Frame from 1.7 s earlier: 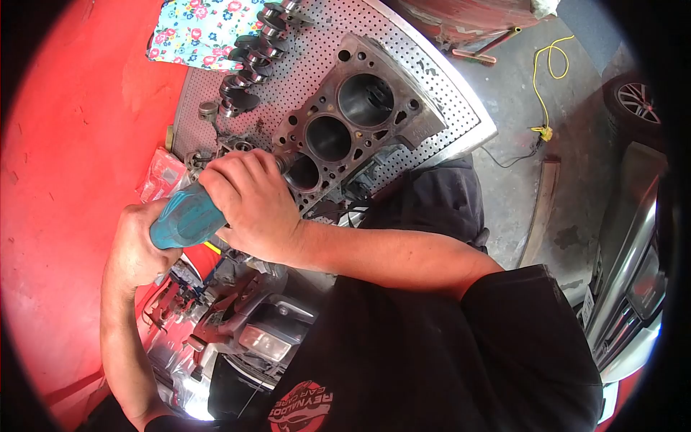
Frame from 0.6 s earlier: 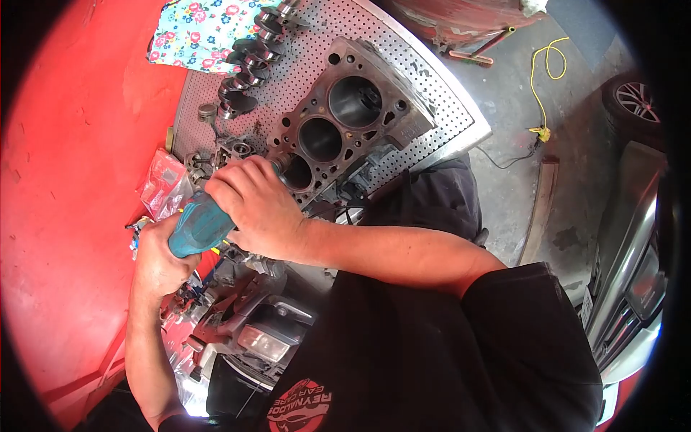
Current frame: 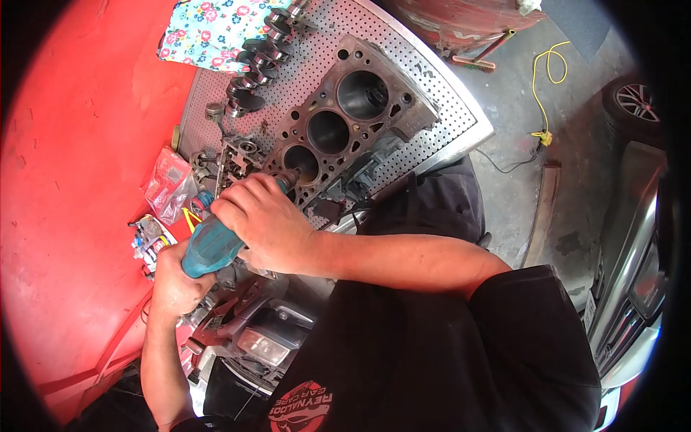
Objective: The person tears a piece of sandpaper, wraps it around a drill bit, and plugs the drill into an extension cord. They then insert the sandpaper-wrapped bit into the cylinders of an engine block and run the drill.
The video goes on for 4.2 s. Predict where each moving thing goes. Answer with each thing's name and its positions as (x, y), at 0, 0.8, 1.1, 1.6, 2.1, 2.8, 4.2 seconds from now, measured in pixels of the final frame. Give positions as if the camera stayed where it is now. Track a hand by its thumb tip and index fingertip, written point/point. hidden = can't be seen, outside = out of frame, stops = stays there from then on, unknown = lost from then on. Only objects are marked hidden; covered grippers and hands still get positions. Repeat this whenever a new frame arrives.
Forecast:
teal electric drill with sandpaper-wrapped bit: (222, 235) (228, 219) (220, 214) (226, 226) (226, 219) (228, 225) (240, 206)
left hand: (208, 272)/(209, 255) (211, 255)/(212, 231) (202, 249)/(205, 224) (208, 257)/(212, 236) (206, 246)/(208, 230) (212, 253)/(214, 236) (218, 234)/(222, 216)
right hand: (244, 244)/(219, 210) (244, 227)/(223, 195) (235, 219)/(215, 188) (242, 233)/(226, 204) (240, 227)/(227, 198) (245, 234)/(232, 205) (255, 214)/(246, 180)

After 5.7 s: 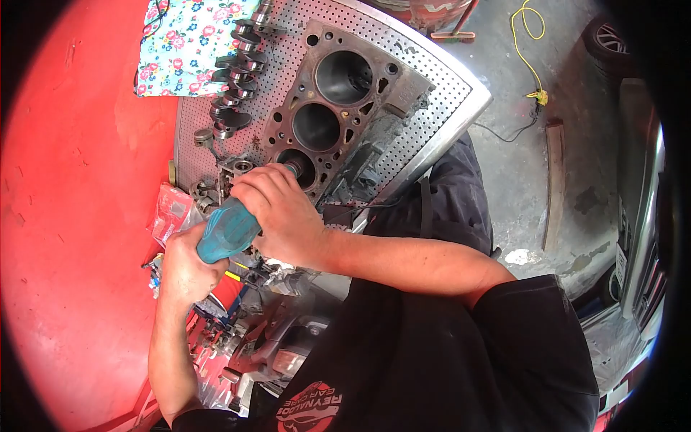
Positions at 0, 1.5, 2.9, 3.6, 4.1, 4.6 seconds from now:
teal electric drill with sandpaper-wrapped bit: (236, 224) (245, 220) (255, 207) (240, 224) (217, 251) (206, 257)
left hand: (217, 259)/(219, 238) (232, 250)/(230, 231) (242, 241)/(237, 221) (233, 256)/(227, 239) (216, 285)/(210, 266) (205, 291)/(201, 275)
right hand: (255, 227)/(235, 191) (253, 233)/(231, 200) (261, 222)/(240, 185) (250, 235)/(224, 202) (233, 270)/(194, 235) (222, 274)/(182, 240)

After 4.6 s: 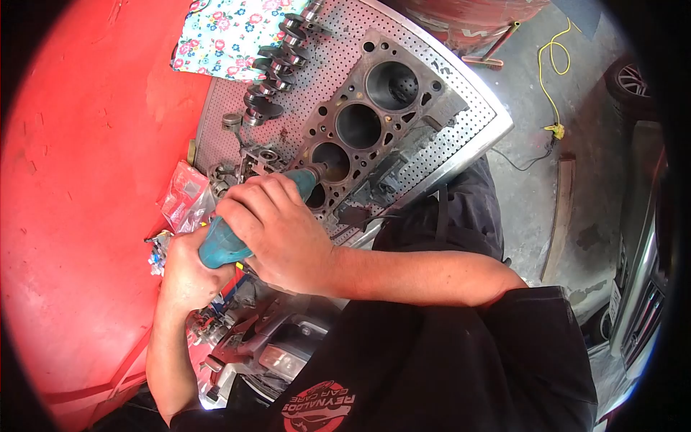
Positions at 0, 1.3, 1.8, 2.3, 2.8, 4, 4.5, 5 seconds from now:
teal electric drill with sandpaper-wrapped bit: (238, 229) (239, 223) (241, 222) (255, 213) (243, 220) (255, 297) (275, 335) (251, 326)
left hand: (227, 264)/(225, 248) (231, 257)/(229, 242) (234, 255)/(230, 241) (244, 244)/(241, 231) (234, 253)/(230, 242) (288, 335)/(279, 301) (315, 364)/(300, 329) (287, 357)/(275, 324)
right hand: (251, 248)/(222, 206) (253, 240)/(226, 197) (255, 241)/(229, 193) (268, 232)/(243, 187) (257, 234)/(229, 193) (341, 213)/(337, 176) (322, 204)/(330, 181) (297, 210)/(308, 188)

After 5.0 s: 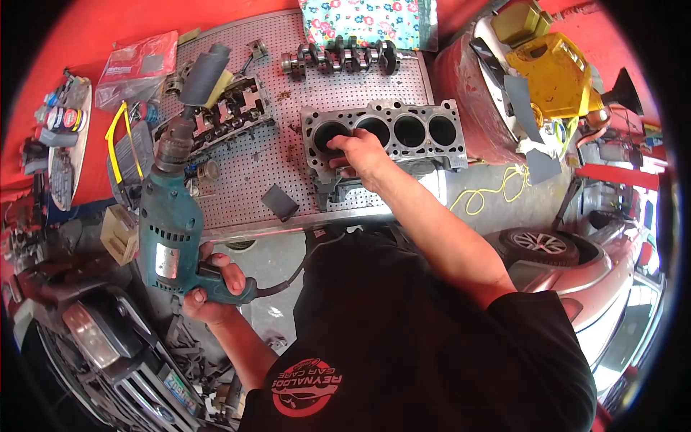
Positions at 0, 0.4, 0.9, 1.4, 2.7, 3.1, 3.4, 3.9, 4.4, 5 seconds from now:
teal electric drill with sandpaper-wrapped bit: (170, 221) (285, 146) (489, 248) (478, 244) (477, 240) (471, 242) (470, 239) (468, 237) (468, 233) (427, 210)
left hand: (198, 299)/(207, 239) (285, 239)/(309, 172) (352, 173)/(373, 149) (376, 179)/(373, 151) (349, 144)/(363, 138) (337, 142)/(358, 134) (340, 122)/(358, 128) (341, 137)/(366, 135) (404, 159)/(385, 146) (384, 258)/(390, 204)
right hand: (330, 140)/(338, 136) (287, 242)/(300, 174) (464, 269)/(462, 231) (463, 260)/(464, 232) (463, 254)/(463, 226) (456, 259)/(458, 229) (459, 252)/(456, 227) (456, 251)/(456, 224) (452, 250)/(455, 221) (408, 231)/(411, 196)

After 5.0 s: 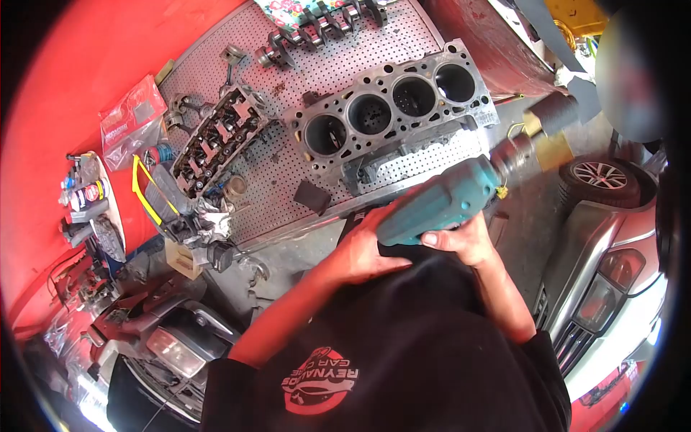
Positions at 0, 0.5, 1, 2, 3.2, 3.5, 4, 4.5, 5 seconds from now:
teal electric drill with sandpaper-wrapped bit: (448, 200) (284, 268) (253, 282) (327, 103) (336, 97) (337, 97) (341, 104) (350, 103) (341, 103)
left hand: (407, 261)/(406, 197) (308, 327)/(275, 283) (278, 328)/(260, 280) (303, 157)/(298, 138) (309, 146)/(304, 145) (314, 139)/(305, 145) (321, 146)/(319, 149) (327, 144)/(325, 149) (320, 145)/(307, 148)
right hand: (421, 239)/(424, 188) (307, 359)/(273, 297) (272, 265)/(230, 228) (324, 131)/(361, 66) (324, 129)/(373, 67) (329, 126)/(370, 64) (329, 134)/(371, 74) (352, 119)/(378, 72) (341, 125)/(372, 69)

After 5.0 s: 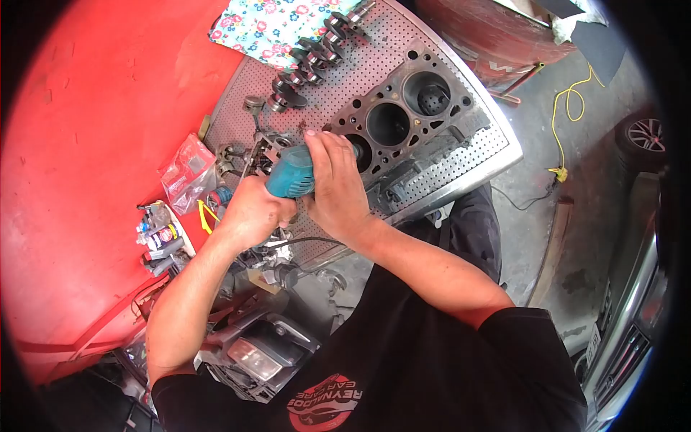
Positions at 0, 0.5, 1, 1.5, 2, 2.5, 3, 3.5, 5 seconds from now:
teal electric drill with sandpaper-wrapped bit: (300, 170) (310, 171) (275, 187) (264, 193) (272, 187) (272, 180) (257, 187) (290, 174) (280, 185)
left hand: (290, 210)/(285, 212) (298, 209)/(293, 211) (271, 228)/(272, 227) (257, 238)/(258, 237) (265, 229)/(268, 231) (267, 225)/(270, 225) (247, 235)/(250, 235) (281, 216)/(282, 219) (275, 227)/(272, 227)
right hand: (313, 183)/(309, 134) (318, 185)/(318, 134) (295, 197)/(282, 149) (282, 203)/(269, 152) (289, 198)/(281, 147) (289, 193)/(282, 137) (276, 196)/(264, 144) (306, 187)/(301, 134) (294, 195)/(282, 142)

